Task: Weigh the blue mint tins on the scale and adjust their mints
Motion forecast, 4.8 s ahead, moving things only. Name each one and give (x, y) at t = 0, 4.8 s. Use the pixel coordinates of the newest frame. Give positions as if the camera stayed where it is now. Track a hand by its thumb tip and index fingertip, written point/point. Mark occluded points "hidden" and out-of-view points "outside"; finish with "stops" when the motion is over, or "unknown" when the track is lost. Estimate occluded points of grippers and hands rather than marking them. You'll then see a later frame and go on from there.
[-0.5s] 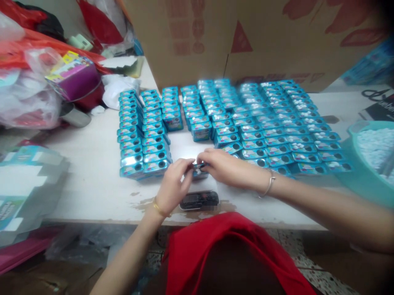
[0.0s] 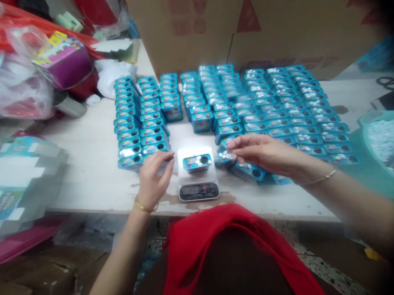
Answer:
left hand: (173, 162)/(176, 156) (165, 189)/(163, 184)

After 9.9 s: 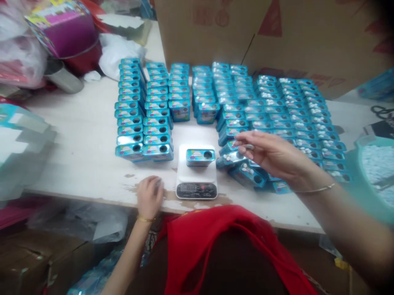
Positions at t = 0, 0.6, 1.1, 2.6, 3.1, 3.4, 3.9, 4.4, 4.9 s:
blue mint tin: (201, 157) (201, 157) (194, 139) (180, 115) stops
blue mint tin: (207, 112) (207, 112) (207, 112) (201, 154) stops
left hand: (162, 184)/(162, 180) (166, 182)/(163, 174) (195, 144)/(194, 133) (211, 154)/(210, 139) (172, 161)/(167, 153) (174, 174)/(170, 169) (171, 183)/(169, 179) stops
right hand: (242, 138)/(237, 139) (225, 166)/(226, 173) (215, 183)/(209, 188) unknown

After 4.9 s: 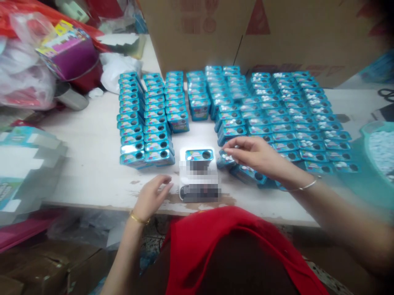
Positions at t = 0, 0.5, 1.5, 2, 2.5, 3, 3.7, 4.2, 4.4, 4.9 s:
handful of white mints: hidden hidden (215, 177) (211, 173) (219, 174) (237, 187) (235, 192) (219, 162) (217, 160) (242, 193)
left hand: (172, 184)/(171, 181) (174, 184)/(174, 181) (195, 171)/(205, 169) (188, 174)/(198, 174) (193, 168)/(192, 157) (188, 164)/(182, 147) (188, 161)/(185, 151) (188, 161)/(186, 150) (182, 162)/(182, 152) (173, 161)/(174, 154)
right hand: (225, 151)/(224, 153) (206, 153)/(204, 159) (212, 165)/(209, 164) (207, 165)/(206, 166) (216, 165)/(213, 166) (233, 180)/(227, 179) (232, 185)/(225, 182) (212, 151)/(204, 147) (208, 150)/(200, 147) (241, 180)/(233, 181)

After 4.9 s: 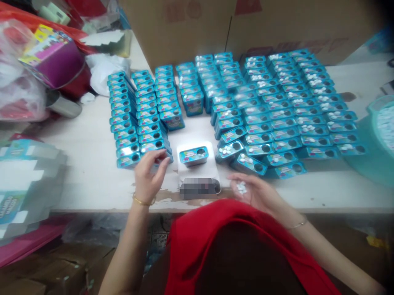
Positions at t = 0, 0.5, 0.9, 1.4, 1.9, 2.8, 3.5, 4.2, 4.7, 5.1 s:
blue mint tin: (194, 156) (194, 156) (201, 162) (195, 162) (193, 155) (192, 155) (183, 127) (177, 127) (173, 127) (173, 127)
blue mint tin: (193, 103) (193, 103) (193, 103) (193, 103) (193, 103) (193, 103) (193, 103) (193, 101) (197, 153) (195, 155)
handful of white mints: (241, 188) (243, 198) (230, 189) (212, 179) (229, 185) (246, 198) (245, 197) (245, 197) (247, 199) (247, 202)
left hand: (168, 161)/(168, 153) (189, 155)/(188, 147) (201, 169)/(205, 158) (195, 173)/(202, 165) (197, 162)/(193, 149) (177, 152)/(176, 144) (186, 133)/(184, 123) (199, 102)/(198, 101) (202, 156)/(201, 152) (181, 164)/(179, 155)
right hand: (240, 174)/(231, 175) (237, 186)/(232, 189) (226, 174)/(218, 178) (209, 167)/(203, 168) (223, 174)/(216, 172) (241, 185)/(238, 191) (239, 184)/(236, 191) (241, 182)/(236, 192) (241, 185)/(237, 192) (240, 189)/(237, 196)

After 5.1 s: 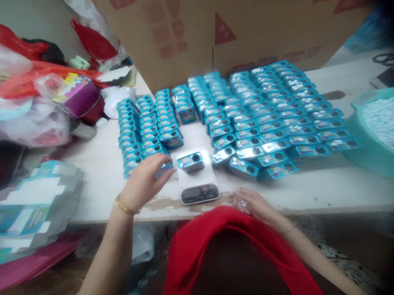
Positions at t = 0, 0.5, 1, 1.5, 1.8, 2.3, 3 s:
blue mint tin: (190, 162) (190, 162) (190, 162) (190, 162) (190, 162) (192, 160) (182, 111)
handful of white mints: (243, 203) (225, 177) hidden hidden hidden hidden hidden
left hand: (174, 170)/(173, 163) (166, 193)/(165, 191) (165, 192)/(165, 192) (178, 181)/(175, 169) (186, 180)/(181, 165) (196, 166)/(196, 153) (185, 120)/(184, 110)
right hand: (235, 191)/(234, 198) (215, 180)/(217, 184) (193, 156)/(193, 161) (193, 157)/(188, 156) (196, 156)/(193, 157) (221, 192)/(223, 198) (223, 190)/(228, 201)

